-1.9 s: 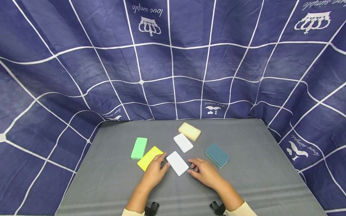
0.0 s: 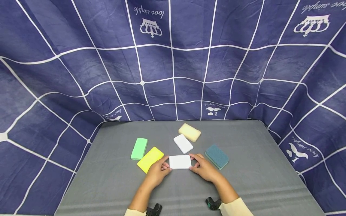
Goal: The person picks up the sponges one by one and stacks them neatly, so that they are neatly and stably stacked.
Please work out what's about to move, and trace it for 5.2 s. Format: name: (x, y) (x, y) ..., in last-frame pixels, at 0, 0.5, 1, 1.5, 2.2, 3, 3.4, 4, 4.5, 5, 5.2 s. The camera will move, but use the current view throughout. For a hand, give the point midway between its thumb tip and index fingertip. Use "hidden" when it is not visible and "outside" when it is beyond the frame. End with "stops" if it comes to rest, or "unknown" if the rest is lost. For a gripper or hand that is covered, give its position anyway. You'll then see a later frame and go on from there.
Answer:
white sponge: (183, 143) (183, 143) (183, 143) (183, 143) (183, 143) (183, 143) (183, 143) (184, 143) (183, 147) (182, 154) (182, 157)
right hand: (187, 163) (187, 163) (189, 160) (189, 153) (187, 150) (186, 150) (187, 150) (189, 149) (190, 152) (190, 158) (189, 160)

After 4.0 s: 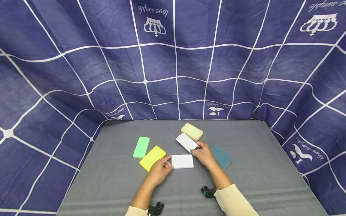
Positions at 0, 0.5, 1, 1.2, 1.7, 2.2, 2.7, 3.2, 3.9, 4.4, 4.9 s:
white sponge: (187, 142) (186, 146) (184, 154) (184, 157) (182, 159) stops
right hand: (192, 149) (192, 152) (192, 157) (192, 159) (190, 160) (189, 160) (188, 159) (188, 160) (189, 159) (199, 155) (210, 154)

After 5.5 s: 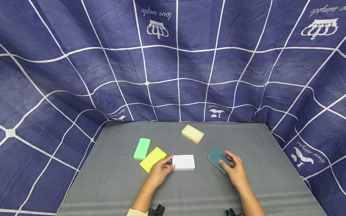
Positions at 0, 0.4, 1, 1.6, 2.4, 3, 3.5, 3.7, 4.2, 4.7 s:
dark teal sponge: (218, 159) (219, 159) (220, 160) (220, 160) (214, 155) (202, 154) (194, 155) (191, 156) (185, 157) (184, 158)
right hand: (222, 157) (225, 160) (225, 163) (225, 165) (219, 160) (207, 157) (199, 159) (196, 159) (190, 160) (189, 160)

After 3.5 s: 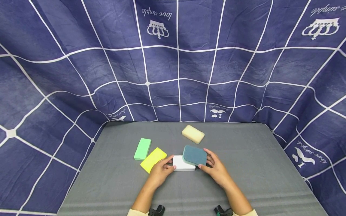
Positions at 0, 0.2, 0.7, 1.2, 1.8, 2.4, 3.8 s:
dark teal sponge: (195, 155) (191, 156) (185, 158) stops
right hand: (200, 159) (197, 159) (191, 160) stops

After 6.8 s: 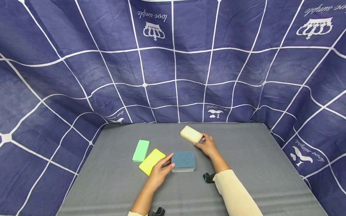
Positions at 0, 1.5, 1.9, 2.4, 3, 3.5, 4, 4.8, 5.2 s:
cream sponge: (191, 135) (192, 140) (191, 140) (190, 142) (188, 149) (185, 155) stops
right hand: (198, 140) (198, 145) (198, 145) (199, 147) (197, 153) (194, 157) (193, 159) (190, 157) (189, 157)

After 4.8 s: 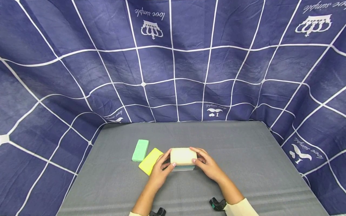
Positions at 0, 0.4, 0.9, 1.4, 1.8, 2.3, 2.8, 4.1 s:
left hand: (171, 158) (171, 158) (171, 158) (162, 155) (152, 159) (143, 164) (143, 168) (142, 167)

